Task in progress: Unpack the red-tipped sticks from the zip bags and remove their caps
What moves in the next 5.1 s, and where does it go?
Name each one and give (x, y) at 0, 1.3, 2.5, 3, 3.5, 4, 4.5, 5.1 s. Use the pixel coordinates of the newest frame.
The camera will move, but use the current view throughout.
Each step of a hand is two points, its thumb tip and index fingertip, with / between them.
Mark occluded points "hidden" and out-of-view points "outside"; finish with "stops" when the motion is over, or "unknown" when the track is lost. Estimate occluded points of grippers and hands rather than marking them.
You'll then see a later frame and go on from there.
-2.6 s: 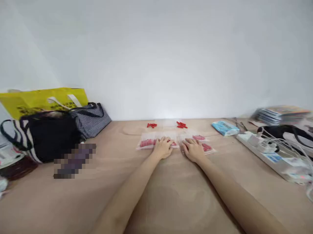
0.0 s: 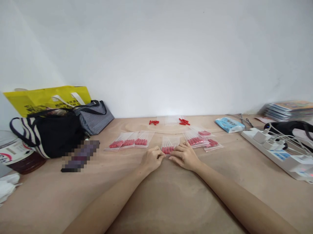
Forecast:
zip bag of red-tipped sticks: (170, 146) (168, 144) (166, 151) (164, 156) (163, 155) stops
left hand: (163, 155)/(165, 158) (167, 155)/(166, 157) (169, 171)/(167, 143) (163, 164)/(164, 155) (162, 163)/(163, 153) (162, 162)/(162, 154) (162, 161)/(162, 154) (158, 158)/(160, 153)
right hand: (171, 157)/(170, 156) (172, 154)/(170, 157) (177, 155)/(171, 158) (175, 153)/(179, 155) (175, 159)/(172, 156) (173, 164)/(174, 158) (172, 162)/(173, 157) (176, 158)/(174, 152)

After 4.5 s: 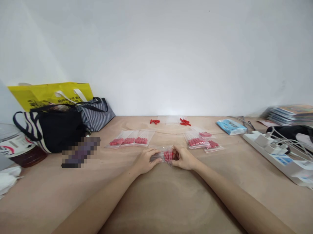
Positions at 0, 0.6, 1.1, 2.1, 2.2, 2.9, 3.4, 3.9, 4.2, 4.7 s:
bunch of red-tipped sticks: (169, 155) (174, 153) (182, 146) (180, 143) (180, 143) stops
bunch of red-tipped sticks: hidden hidden (161, 151) (161, 151) (161, 151) (161, 151) (166, 156) (179, 146) (191, 134) (176, 141)
left hand: (162, 160)/(162, 153) (158, 157)/(160, 152) (154, 156)/(156, 152) (154, 156)/(156, 152) (154, 156)/(156, 152) (155, 157)/(157, 153) (158, 162)/(160, 152) (156, 162)/(160, 151) (150, 162)/(161, 153) (163, 174)/(169, 160)
right hand: (171, 162)/(172, 157) (176, 158)/(174, 152) (183, 147)/(182, 144) (179, 149)/(177, 146) (178, 147)/(178, 147) (174, 152)/(173, 153) (168, 159)/(170, 156) (182, 147)/(183, 144) (191, 135)/(193, 133) (177, 147)/(173, 147)

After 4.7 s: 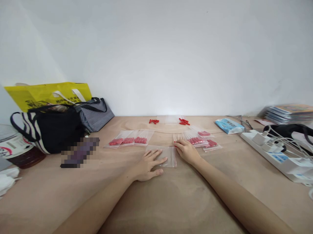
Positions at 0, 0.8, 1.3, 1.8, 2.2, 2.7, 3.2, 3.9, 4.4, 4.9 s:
zip bag of red-tipped sticks: (161, 156) (144, 137) (119, 137) stops
zip bag of red-tipped sticks: (142, 138) (142, 138) (142, 138) (146, 139) (153, 142) (154, 142) (158, 143) (157, 144) (156, 145) (154, 145)
bunch of red-tipped sticks: (175, 140) (174, 145) (174, 144) (170, 144) (168, 144) (172, 143) (173, 141) stops
left hand: (163, 173)/(168, 160) (139, 141)/(144, 138) (130, 146)/(133, 137) (147, 146)/(148, 148) (160, 152)/(163, 153) (155, 153)/(158, 154) (161, 153)/(161, 155) (161, 154)/(161, 158) (162, 154)/(165, 156) (159, 151)/(161, 155)
right hand: (177, 146)/(173, 147) (174, 149)/(173, 147) (174, 148)/(175, 149) (176, 149)/(172, 147) (175, 152)/(170, 146) (172, 152)/(170, 149) (167, 153)/(165, 154) (166, 151)/(165, 153) (166, 153)/(163, 154) (164, 154)/(161, 155)

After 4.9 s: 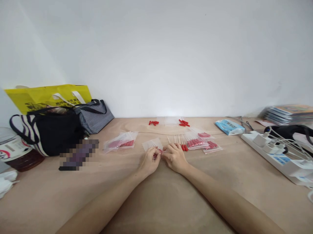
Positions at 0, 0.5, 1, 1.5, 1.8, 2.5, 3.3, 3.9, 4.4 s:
zip bag of red-tipped sticks: (154, 147) (156, 150) (155, 160) stops
bunch of red-tipped sticks: hidden hidden hidden hidden hidden (165, 158) (170, 157) (189, 133) (177, 144)
left hand: (159, 153)/(160, 157) (153, 150)/(156, 145) (152, 165)/(155, 154) (153, 167)/(155, 156) stops
right hand: (163, 156)/(161, 157) (166, 157)/(166, 159) (164, 162)/(162, 154) (163, 159)/(162, 158) (161, 161)/(162, 158) (162, 165)/(162, 159) (172, 162)/(169, 159) (188, 135)/(187, 132) (174, 149)/(172, 142)

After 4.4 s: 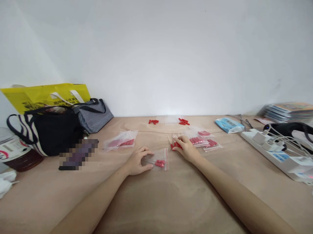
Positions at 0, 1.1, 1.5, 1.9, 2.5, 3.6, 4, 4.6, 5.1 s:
zip bag of red-tipped sticks: (156, 159) (156, 159) (156, 159) (154, 159) (152, 159) (148, 157) (140, 156) (140, 156) (146, 156)
bunch of red-tipped sticks: (159, 163) (159, 163) (159, 163) (159, 162) (164, 163) (181, 138) (180, 143) (180, 144) (181, 138)
left hand: (152, 166)/(154, 156) (152, 166)/(155, 155) (153, 165)/(155, 155) (153, 163)/(156, 154) (156, 165)/(160, 153) (147, 163)/(153, 152) (168, 152)/(168, 143) (170, 153)/(167, 139) (148, 161)/(149, 148)
right hand: (174, 148)/(172, 141) (169, 150)/(169, 144) (167, 163)/(167, 159) (161, 167)/(159, 163) (166, 167)/(166, 165) (180, 137)/(181, 138) (173, 146)/(173, 145) (175, 149)/(174, 146) (167, 153)/(164, 145)

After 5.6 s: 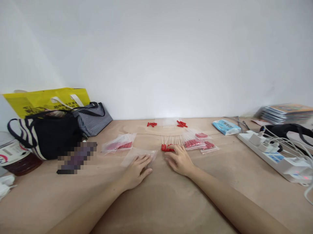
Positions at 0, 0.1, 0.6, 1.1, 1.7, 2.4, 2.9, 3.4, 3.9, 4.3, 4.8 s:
zip bag of red-tipped sticks: (139, 157) (139, 158) (103, 127) (111, 145) (109, 144) stops
zip bag of red-tipped sticks: (126, 144) (126, 144) (126, 144) (126, 144) (149, 152) (154, 152) (153, 152) (152, 152) (150, 152) (152, 155) (153, 164)
left hand: (151, 169)/(154, 157) (150, 167)/(154, 162) (102, 130)/(104, 126) (123, 152)/(124, 150) (153, 161)/(153, 161) (161, 162)/(160, 164) (161, 160)/(161, 162) (159, 159)/(161, 163) (157, 158)/(157, 163) (150, 153)/(151, 156) (150, 163)/(154, 158)
right hand: (168, 159)/(164, 155) (168, 159)/(164, 155) (168, 159)/(164, 157) (169, 159)/(165, 158) (169, 159)/(166, 159) (166, 160)/(165, 160) (164, 159)/(163, 160) (162, 158)/(163, 160) (160, 158)/(162, 162) (161, 164)/(161, 167) (164, 161)/(162, 161)

